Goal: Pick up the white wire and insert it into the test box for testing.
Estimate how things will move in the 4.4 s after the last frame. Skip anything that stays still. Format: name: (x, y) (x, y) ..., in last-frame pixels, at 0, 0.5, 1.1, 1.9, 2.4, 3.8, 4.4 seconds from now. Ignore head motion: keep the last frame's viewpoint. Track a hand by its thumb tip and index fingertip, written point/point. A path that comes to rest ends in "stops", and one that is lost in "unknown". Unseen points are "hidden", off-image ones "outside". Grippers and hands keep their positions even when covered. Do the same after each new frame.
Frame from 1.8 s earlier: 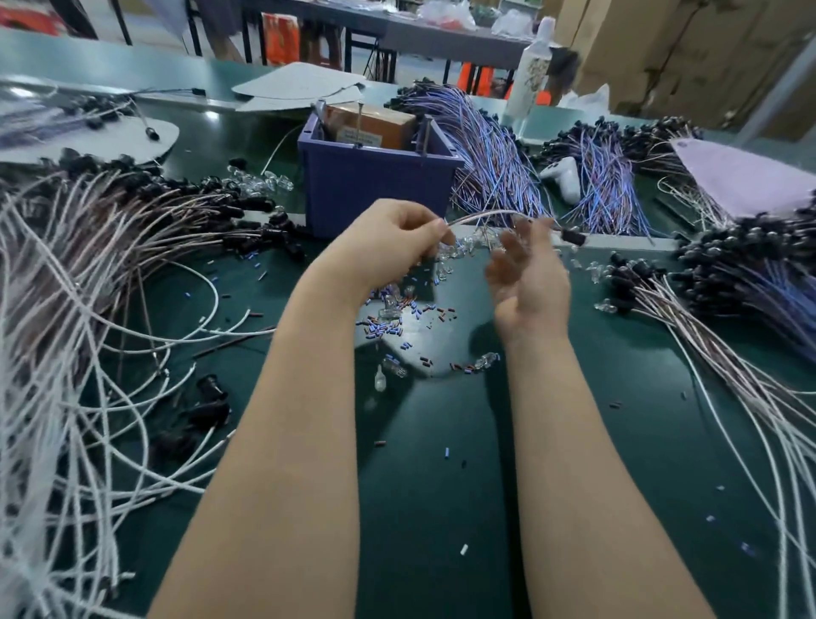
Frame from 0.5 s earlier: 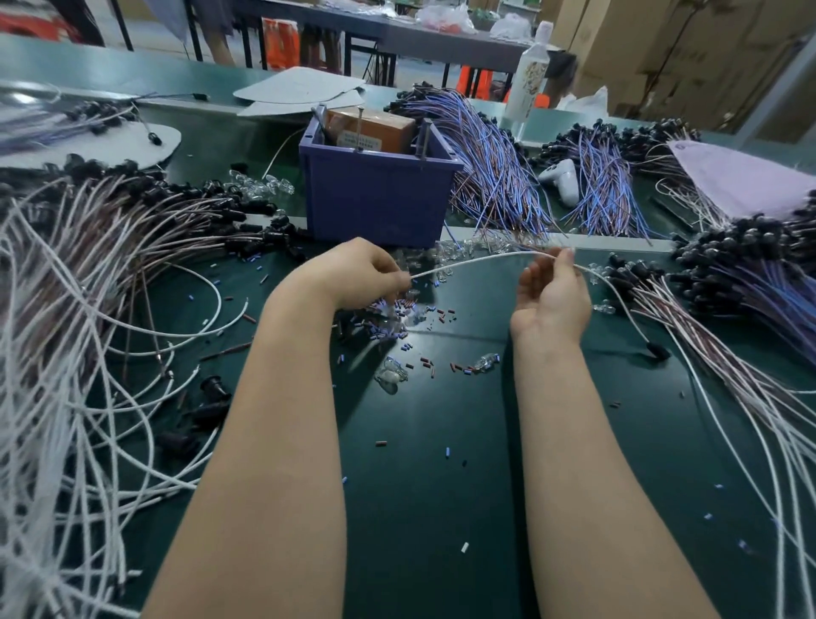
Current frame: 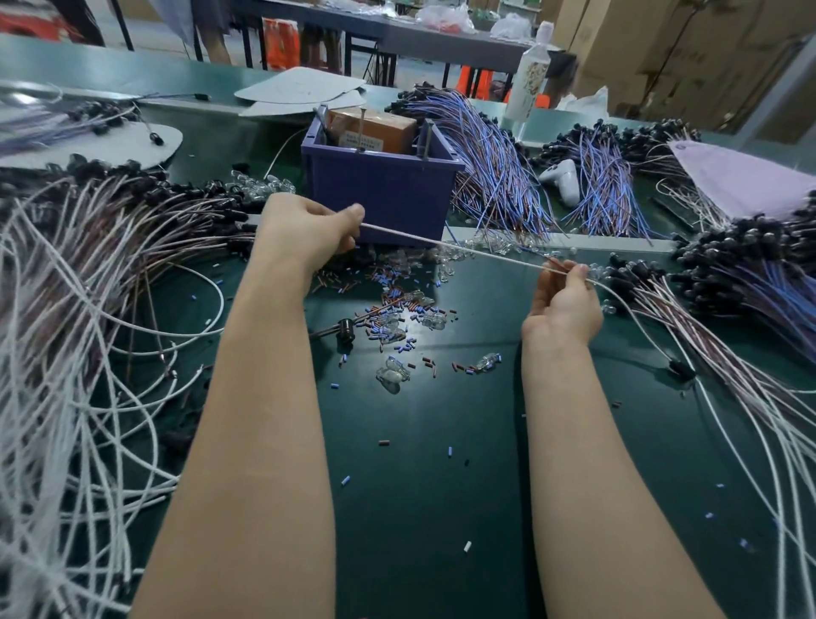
white and brown wire with black bulb socket: (491, 255) (519, 236) (529, 275) (479, 268) (457, 272) (381, 218) (350, 234)
left hand: (362, 206)/(359, 235) (435, 230)/(418, 289) (479, 237)/(508, 197) (454, 225)/(462, 254) (456, 242)/(460, 252) (369, 177)/(375, 190) (253, 151)/(285, 180)
right hand: (577, 263)/(566, 265) (572, 260)/(563, 261) (529, 262)/(541, 273) (499, 247)/(494, 254) (463, 241)/(466, 248) (388, 234)/(377, 235) (471, 234)/(468, 226)

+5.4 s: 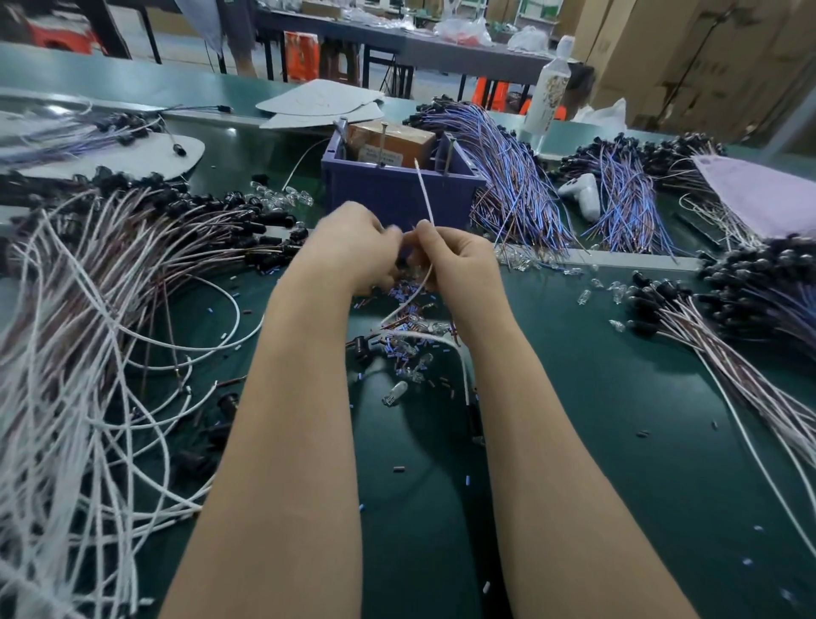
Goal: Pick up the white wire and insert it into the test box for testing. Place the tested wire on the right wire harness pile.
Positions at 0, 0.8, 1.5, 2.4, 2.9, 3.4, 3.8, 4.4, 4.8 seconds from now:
white and brown wire with black bulb socket: (405, 333) (404, 379) (407, 379) (411, 382) (408, 381) (408, 373) (510, 334) (702, 326) outside
left hand: (401, 230)/(401, 259) (373, 202)/(394, 228) (379, 203)/(400, 226) (386, 202)/(396, 221) (389, 195)/(405, 203) (341, 185)/(354, 177) (350, 126)/(288, 73) unknown
right hand: (421, 224)/(399, 245) (472, 215)/(469, 208) (451, 205)/(445, 192) (455, 201)/(449, 189) (443, 201)/(442, 190) (488, 322)/(498, 349) (546, 280)/(556, 276) unknown

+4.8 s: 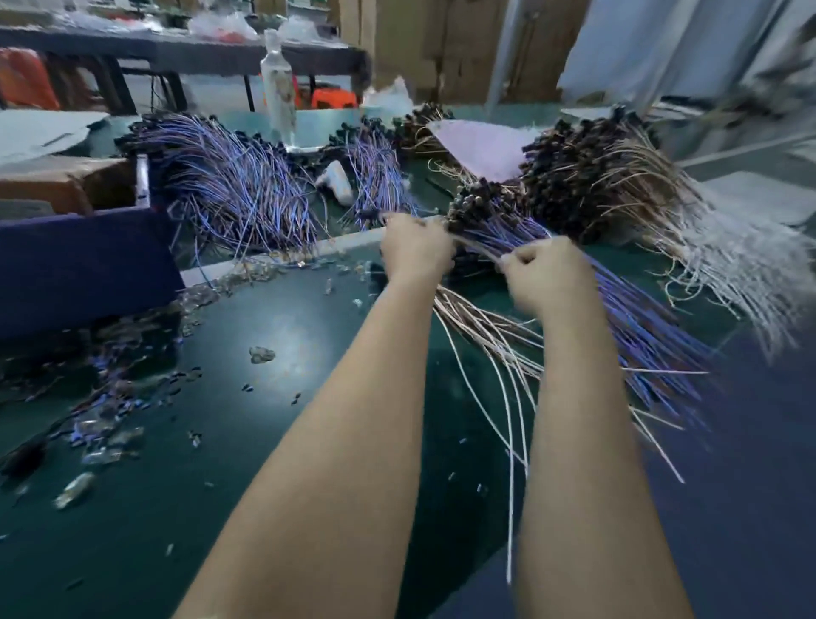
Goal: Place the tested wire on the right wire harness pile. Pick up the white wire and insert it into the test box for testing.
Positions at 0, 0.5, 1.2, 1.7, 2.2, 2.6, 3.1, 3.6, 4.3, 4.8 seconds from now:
white and brown wire with black bulb socket: (482, 250) (445, 295) hidden hidden hidden hidden hidden hidden hidden hidden
white and brown wire with black bulb socket: hidden hidden hidden hidden (20, 301) (131, 275) (121, 277) (137, 275) (151, 265) (173, 256)
left hand: (431, 225)/(434, 236) (404, 264)/(408, 288) outside outside outside/(13, 277) (109, 259)/(136, 269) (111, 281)/(130, 298) (81, 297)/(97, 323) (115, 303)/(127, 314) (122, 314)/(118, 333)
right hand: (505, 254)/(506, 280) (437, 272)/(437, 262) outside outside (26, 284)/(23, 278) (165, 235)/(135, 249) (138, 267)/(115, 274) (179, 269)/(163, 275) (140, 284)/(113, 296) (148, 278)/(126, 291)

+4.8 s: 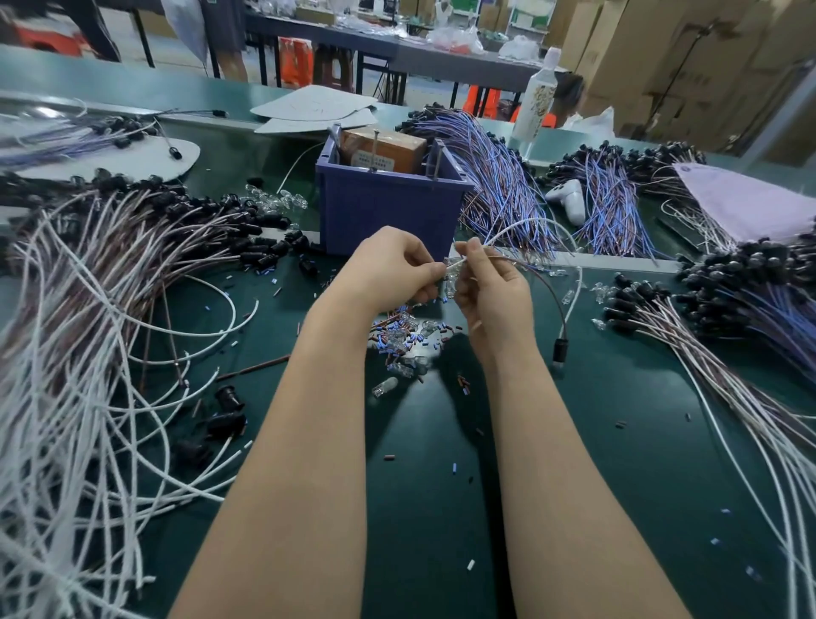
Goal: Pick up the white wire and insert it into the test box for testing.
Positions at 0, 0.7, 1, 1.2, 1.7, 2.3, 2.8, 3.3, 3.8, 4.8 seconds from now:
white and brown wire with black bulb socket: (504, 231) (506, 244) (526, 250) (534, 251) (541, 262) (455, 242) (457, 237) (439, 250) (422, 259) (427, 252)
left hand: (443, 265)/(439, 279) (442, 256)/(440, 272) (437, 261)/(434, 280) (440, 263)/(440, 280) (439, 263)/(436, 258) (387, 226)/(406, 234) (379, 218)/(395, 224) (350, 201)/(375, 199) (363, 194)/(374, 204) (371, 194)/(377, 198)
right hand: (469, 242)/(456, 247) (442, 248)/(438, 256) (482, 243)/(468, 253) (487, 246)/(474, 256) (493, 244)/(483, 249) (441, 242)/(429, 271) (440, 261)/(446, 257) (465, 274)/(461, 276) (459, 230)/(452, 210) (453, 223)/(442, 207)

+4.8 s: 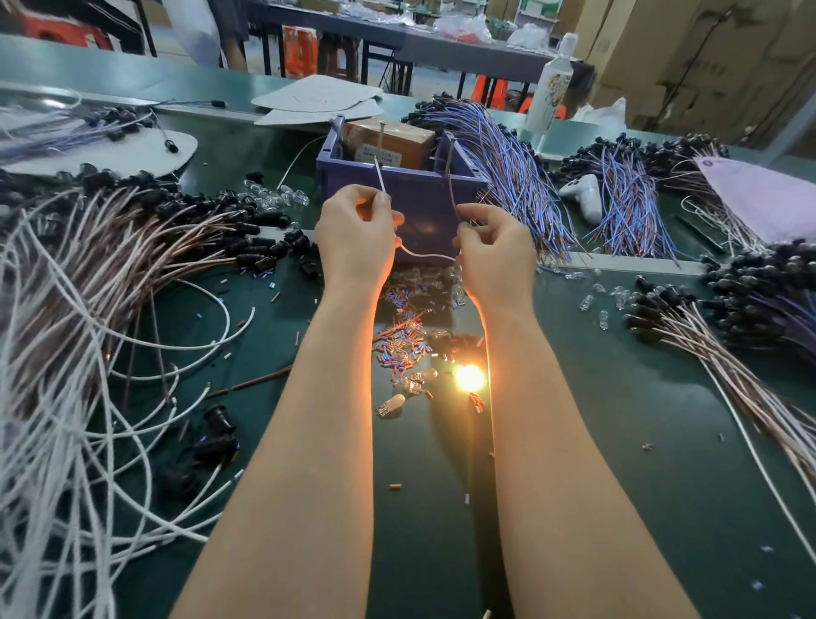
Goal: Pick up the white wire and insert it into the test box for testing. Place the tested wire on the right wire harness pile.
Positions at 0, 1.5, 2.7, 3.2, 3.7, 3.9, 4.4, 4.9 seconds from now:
white and brown wire with black bulb socket: (436, 255) outside hidden hidden hidden hidden hidden hidden
white and brown wire with black bulb socket: hidden hidden hidden hidden hidden hidden (458, 210) (483, 264)
left hand: (376, 192)/(383, 196) (754, 299)/(744, 299) (519, 210)/(537, 198) unknown
right hand: (465, 224)/(453, 207) outside (551, 257)/(547, 253) unknown

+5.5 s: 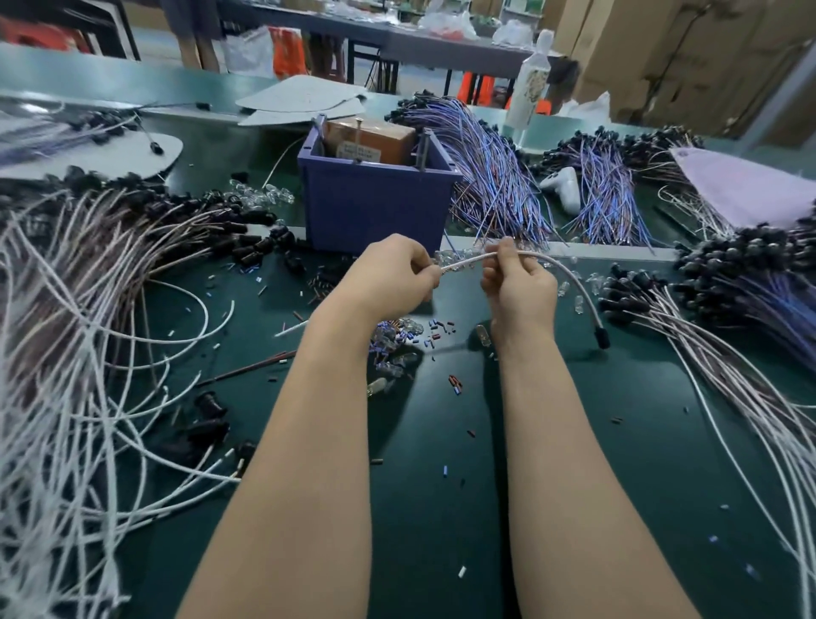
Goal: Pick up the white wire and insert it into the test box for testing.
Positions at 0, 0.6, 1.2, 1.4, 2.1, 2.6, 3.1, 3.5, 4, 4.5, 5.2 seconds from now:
white and brown wire with black bulb socket: (465, 260) (488, 234) (527, 227) (571, 246) (494, 260) (426, 277) (411, 286) (409, 285) stops
left hand: (438, 265)/(438, 282) (408, 248)/(414, 268) (425, 261)/(428, 282) (366, 251)/(381, 267) (426, 215)/(434, 205) (266, 147)/(297, 166) (300, 137)/(316, 135) (345, 174)/(345, 184) (353, 174)/(355, 184) stops
right hand: (498, 238)/(485, 248) (490, 241)/(474, 246) (488, 241)/(470, 247) (520, 248)/(503, 248) (452, 245)/(433, 252) (479, 288)/(500, 272) (439, 202)/(430, 199) (456, 195)/(452, 181) (434, 190)/(429, 187) stops

